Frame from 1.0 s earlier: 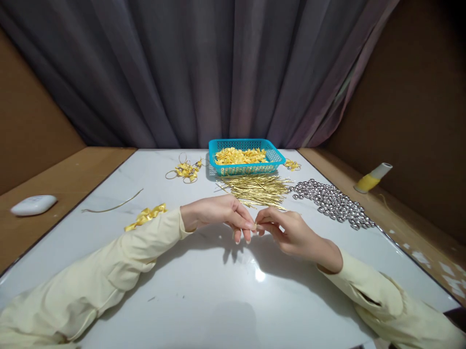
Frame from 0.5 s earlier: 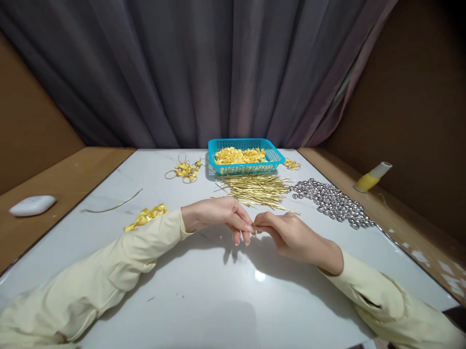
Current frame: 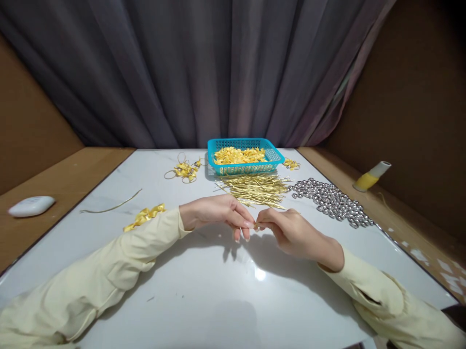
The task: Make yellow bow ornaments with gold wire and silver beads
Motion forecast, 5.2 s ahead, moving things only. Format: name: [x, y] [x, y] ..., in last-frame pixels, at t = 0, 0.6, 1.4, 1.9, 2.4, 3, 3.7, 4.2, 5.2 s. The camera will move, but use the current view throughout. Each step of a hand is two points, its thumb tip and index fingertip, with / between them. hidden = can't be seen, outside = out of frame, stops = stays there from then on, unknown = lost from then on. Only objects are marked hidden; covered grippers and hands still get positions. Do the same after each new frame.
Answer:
left hand: [252, 230]/[256, 233] [251, 226]/[257, 231] [252, 231]/[255, 238] [253, 230]/[256, 237] [252, 224]/[252, 231] [263, 234]/[255, 242] [260, 226]/[255, 234] [264, 234]/[259, 241] [265, 227]/[257, 233]
right hand: [273, 226]/[261, 226] [275, 219]/[265, 217] [261, 229]/[262, 230] [268, 230]/[259, 233] [270, 225]/[261, 225] [268, 235]/[262, 242] [273, 232]/[270, 241] [276, 223]/[276, 232] [270, 232]/[268, 243]

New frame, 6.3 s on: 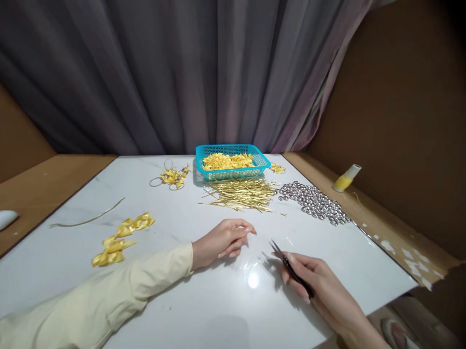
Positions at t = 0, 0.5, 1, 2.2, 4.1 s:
black thread snips: [291, 269] [278, 259] [279, 257] [264, 260] hidden
needle with yellow thread: [256, 234] [261, 243] [261, 243] hidden [259, 248]
left hand: [252, 228]/[255, 236] [260, 237]/[264, 249] [261, 239]/[264, 251] [272, 320]/[277, 301] outside
right hand: [288, 255]/[283, 275] [272, 251]/[267, 262] [271, 250]/[272, 264] [275, 267]/[274, 282] [267, 258]/[265, 249]

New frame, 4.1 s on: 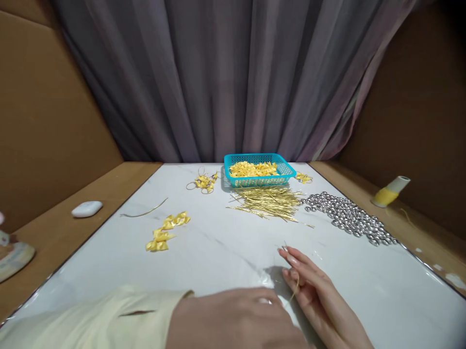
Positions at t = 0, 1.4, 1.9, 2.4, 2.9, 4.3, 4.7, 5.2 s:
yellow ribbon bow: [179, 220] [255, 232] [260, 243] [257, 237] [256, 236] stops
needle with yellow thread: [285, 248] hidden [267, 228] [270, 237] [266, 241] stops
left hand: outside [254, 223]/[259, 237] [264, 233]/[265, 248] [260, 229]/[258, 245] [257, 228]/[259, 243] [260, 230]/[259, 244] stops
right hand: [294, 259]/[291, 250] [268, 230]/[265, 235] [267, 234]/[266, 241] [274, 236]/[270, 245] [277, 245]/[267, 252] [277, 246]/[273, 259] [278, 245]/[273, 255] [278, 246]/[270, 252]

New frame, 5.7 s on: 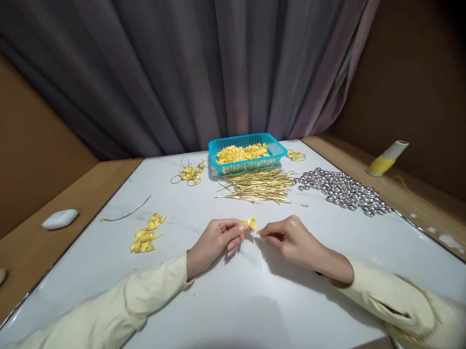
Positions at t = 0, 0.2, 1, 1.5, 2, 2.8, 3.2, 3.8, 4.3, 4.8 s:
left hand: [248, 227]/[248, 239] [250, 230]/[246, 246] [248, 225]/[242, 241] [248, 226]/[247, 239] [248, 229]/[244, 246] [246, 230]/[242, 248] [250, 232]/[246, 251] [246, 229]/[250, 236] [244, 228]/[240, 225] [252, 234]/[259, 234]
right hand: [271, 238]/[262, 247] [275, 240]/[268, 251] [264, 237]/[267, 245] [264, 237]/[265, 246] [261, 241]/[266, 249] [260, 239]/[259, 250] [260, 234]/[256, 244] [255, 230]/[255, 224] [263, 225]/[264, 233] [254, 243]/[252, 246]

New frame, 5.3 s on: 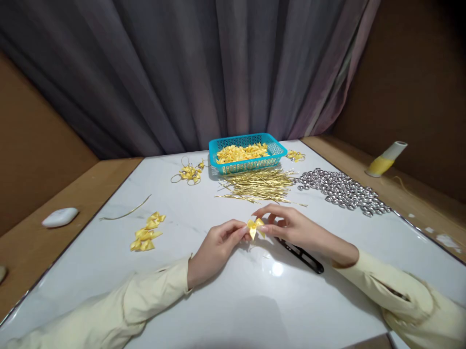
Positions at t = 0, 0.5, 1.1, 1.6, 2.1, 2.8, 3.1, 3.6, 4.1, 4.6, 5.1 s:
yellow ribbon bow: [254, 228] [254, 239] [253, 248] [250, 244] [247, 240] [249, 240] [251, 242] [252, 249] [250, 244] [281, 223] [327, 205]
needle with yellow thread: hidden hidden hidden [250, 230] [250, 228] [250, 225] [251, 223] [266, 203] [278, 193] [300, 185] [349, 184]
left hand: [248, 229]/[252, 238] [252, 233]/[254, 251] [252, 235]/[244, 257] [248, 231]/[244, 251] [246, 228]/[243, 248] [248, 229]/[250, 247] [249, 229]/[250, 248] [255, 236]/[257, 250] [253, 233]/[250, 250] [280, 216]/[282, 225] [329, 197]/[331, 204]
right hand: [260, 228]/[255, 222] [254, 242]/[258, 235] [252, 234]/[262, 247] [255, 229]/[260, 243] [253, 220]/[255, 241] [253, 222]/[265, 239] [249, 223]/[257, 242] [265, 204]/[277, 216] [277, 195]/[289, 204] [313, 175]/[310, 181] [353, 188]/[351, 187]

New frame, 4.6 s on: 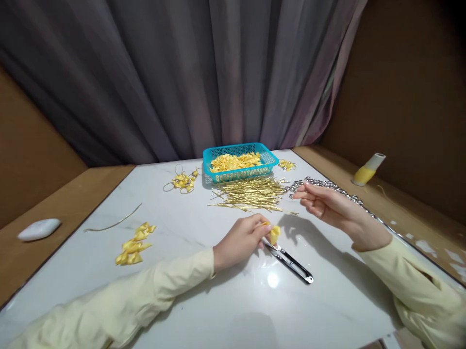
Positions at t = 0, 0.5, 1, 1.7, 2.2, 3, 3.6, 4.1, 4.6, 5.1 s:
yellow ribbon bow: [273, 234] [318, 214] [324, 216] [326, 217] [327, 216] [327, 215] [318, 216] [305, 198] [273, 189] [260, 176]
needle with yellow thread: [291, 196] [337, 194] [333, 201] [335, 202] [334, 203] [331, 199] [324, 199] [340, 143] [309, 105] [330, 92]
silver bead: hidden hidden hidden hidden hidden [331, 203] [325, 201] [341, 154] [312, 115] [315, 130]
left hand: [272, 226]/[274, 236] [320, 207]/[321, 213] [321, 213]/[328, 209] [316, 218]/[332, 206] [315, 220]/[330, 214] [324, 211]/[332, 205] [321, 209]/[321, 217] [303, 193]/[308, 198] [268, 183]/[272, 190] [254, 172]/[262, 176]
right hand: [303, 186]/[301, 192] [341, 198]/[340, 197] [337, 202]/[340, 205] [340, 204]/[346, 206] [341, 204]/[345, 206] [335, 200]/[337, 199] [326, 202]/[330, 201] [340, 149]/[341, 150] [319, 104]/[311, 115] [362, 63]/[351, 74]

